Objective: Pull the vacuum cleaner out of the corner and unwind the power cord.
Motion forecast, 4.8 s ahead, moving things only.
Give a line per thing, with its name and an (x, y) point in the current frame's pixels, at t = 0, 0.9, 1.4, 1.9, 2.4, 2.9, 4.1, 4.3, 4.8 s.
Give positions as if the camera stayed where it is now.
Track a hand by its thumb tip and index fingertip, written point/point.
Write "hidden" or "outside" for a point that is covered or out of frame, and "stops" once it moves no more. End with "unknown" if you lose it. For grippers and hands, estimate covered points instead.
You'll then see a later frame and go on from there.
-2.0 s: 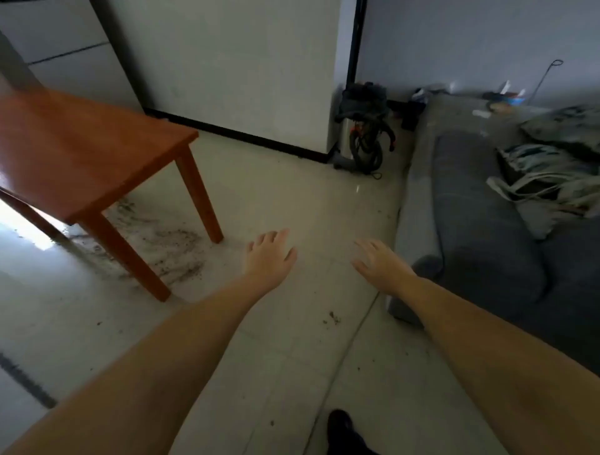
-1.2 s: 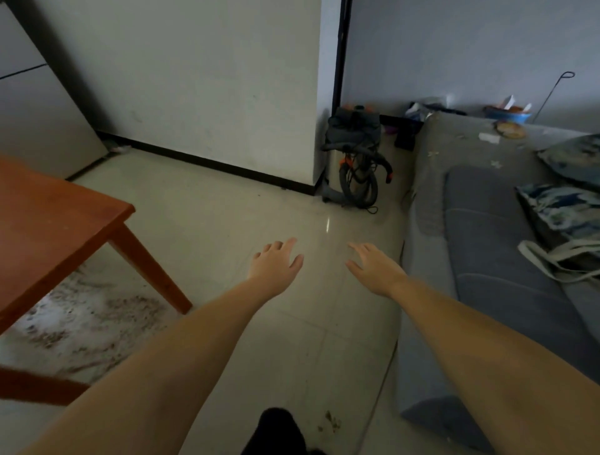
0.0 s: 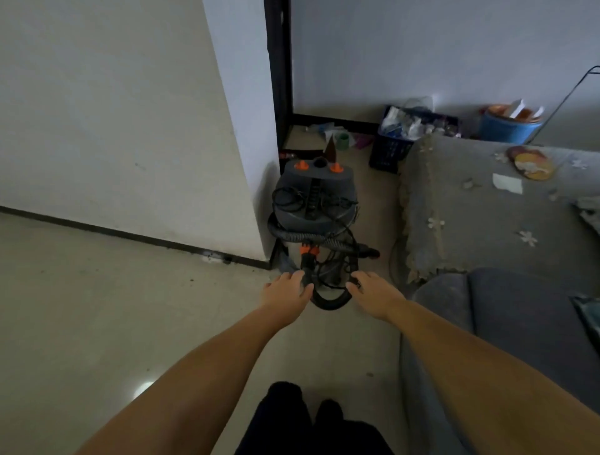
grey canister vacuum cleaner: (316, 206) (318, 214) (321, 220) (323, 262) (303, 324) (277, 379) (139, 322) (110, 307) (56, 271)
black power cord with plug: (314, 204) (314, 204) (324, 206) (325, 262) (302, 346) (286, 406) (109, 319) (68, 308) outside
left hand: (311, 282)/(301, 269) (299, 193)/(296, 187) (306, 213)/(296, 198) (307, 276)/(294, 247) (288, 366)/(266, 337) (271, 431)/(247, 425) (105, 340)/(85, 344) (61, 327)/(40, 329) outside
right hand: (347, 281)/(352, 272) (315, 185)/(320, 195) (324, 189)/(319, 201) (324, 242)/(321, 254) (300, 321)/(299, 341) (264, 384)/(276, 405) (86, 307)/(111, 316) (46, 290)/(71, 303) outside

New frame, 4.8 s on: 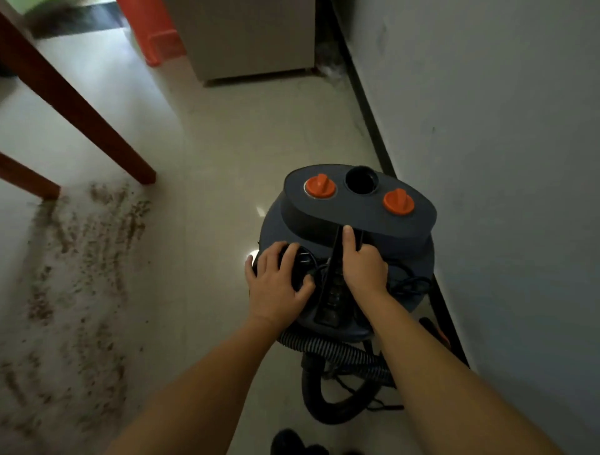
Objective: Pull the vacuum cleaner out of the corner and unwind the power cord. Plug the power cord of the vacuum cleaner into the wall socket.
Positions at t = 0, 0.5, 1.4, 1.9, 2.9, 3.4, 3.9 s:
grey canister vacuum cleaner: (347, 253) (350, 176) (353, 154) (351, 149) stops
black power cord with plug: (328, 269) (334, 141) (362, 116) (372, 137) outside outside outside
left hand: (307, 273)/(294, 245) (314, 145)/(307, 130) (334, 87)/(335, 89) (327, 76)/(331, 85) outside outside outside
right hand: (347, 225)/(342, 256) (353, 104)/(345, 136) (349, 125)/(375, 101) (368, 146)/(390, 144) outside outside outside

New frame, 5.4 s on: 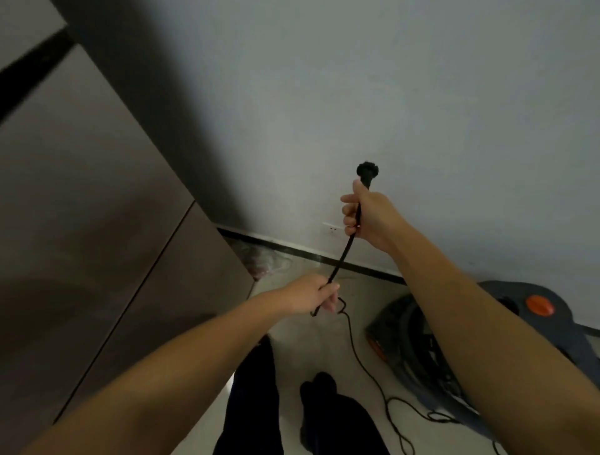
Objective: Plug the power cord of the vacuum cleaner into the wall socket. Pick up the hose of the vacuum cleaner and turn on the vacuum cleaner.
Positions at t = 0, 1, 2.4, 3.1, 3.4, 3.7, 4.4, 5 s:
black power cord with plug: (347, 249) (327, 265) (439, 301) stops
left hand: (338, 283)/(338, 302) (327, 273)/(322, 278) (308, 233)/(315, 227) (383, 209)/(387, 209) (500, 300)/(500, 298) outside outside outside
right hand: (354, 182)/(340, 200) (333, 239)/(326, 241) (331, 232)/(336, 236) (398, 237)/(414, 230) (528, 359)/(541, 360) outside outside outside

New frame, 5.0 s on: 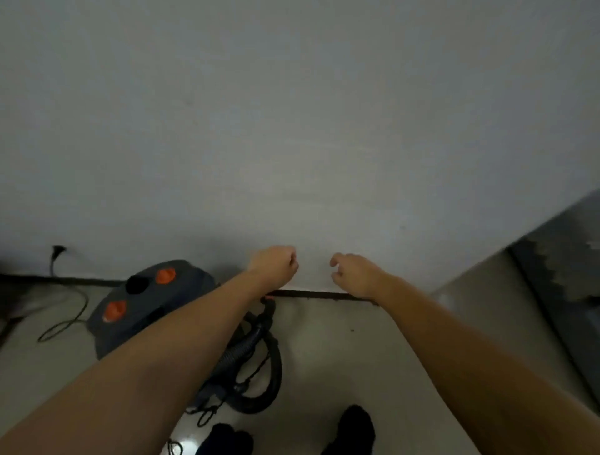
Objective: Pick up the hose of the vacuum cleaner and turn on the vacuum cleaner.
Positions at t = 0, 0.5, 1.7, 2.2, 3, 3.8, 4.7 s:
black ribbed vacuum hose with orange tip: (258, 366) (258, 366) (230, 394) (196, 405) (181, 290) (213, 390) (228, 353)
left hand: (294, 258)/(290, 261) (238, 340)/(244, 350) (221, 364)/(219, 371) (188, 372)/(175, 378) (204, 305)/(186, 302) outside/(198, 452) (159, 359)/(173, 344)
right hand: (332, 272)/(332, 263) (257, 294)/(251, 290) (222, 313)/(196, 326) (141, 392)/(164, 387) (161, 252)/(163, 247) (249, 379)/(252, 374) (173, 271)/(166, 275)

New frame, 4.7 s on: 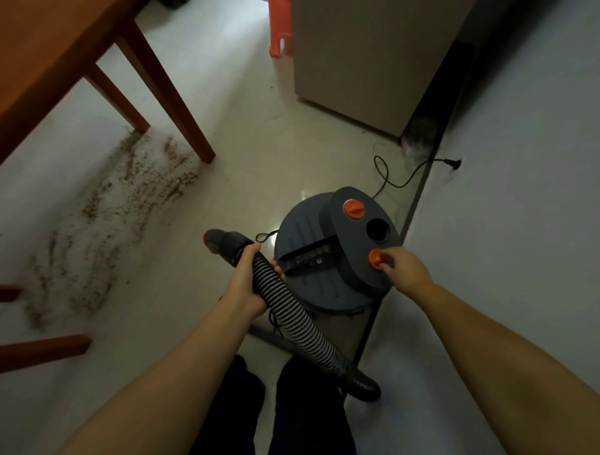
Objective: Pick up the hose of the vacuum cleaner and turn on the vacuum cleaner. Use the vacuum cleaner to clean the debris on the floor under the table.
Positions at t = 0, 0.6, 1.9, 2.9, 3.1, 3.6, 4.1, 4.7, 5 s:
black ribbed vacuum hose with orange tip: (279, 300) (272, 304) outside (132, 310) (149, 328) (164, 335) (167, 347) (151, 340) (149, 330)
left hand: (266, 244)/(274, 258) (266, 253)/(274, 266) outside (140, 311)/(136, 312) (158, 329)/(154, 329) (170, 331)/(169, 331) (175, 347)/(172, 346) (158, 335)/(158, 336) (155, 328)/(152, 328)
right hand: (382, 267)/(380, 258) (370, 251)/(377, 255) outside (109, 294)/(114, 291) (130, 310)/(134, 307) (141, 321)/(144, 319) (143, 335)/(147, 332) (124, 338)/(126, 335) (124, 326)/(128, 322)

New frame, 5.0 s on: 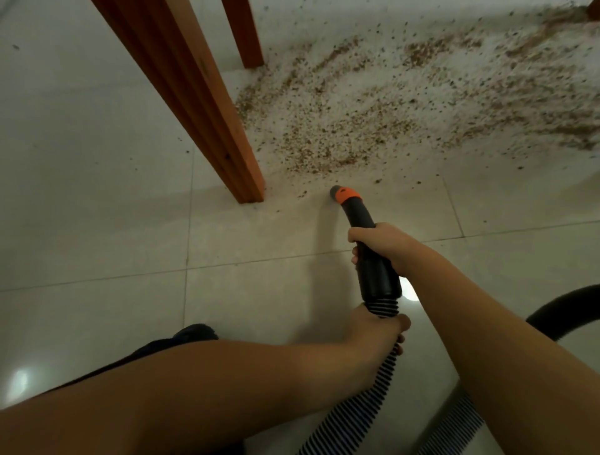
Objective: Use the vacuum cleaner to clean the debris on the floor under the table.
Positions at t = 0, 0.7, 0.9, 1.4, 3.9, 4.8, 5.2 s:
black ribbed vacuum hose with orange tip: (382, 306) (309, 286) (317, 303) (393, 294) (401, 264) (353, 243) (372, 241)
left hand: (405, 321)/(398, 314) (331, 296)/(327, 296) (341, 316)/(335, 315) (414, 316)/(406, 307) (423, 272)/(416, 275) (376, 254)/(369, 251) (394, 253)/(385, 248)
right hand: (346, 242)/(351, 241) (274, 231)/(279, 231) (280, 246)/(284, 245) (381, 229)/(386, 232) (373, 196)/(382, 202) (312, 187)/(319, 188) (339, 182)/(345, 182)

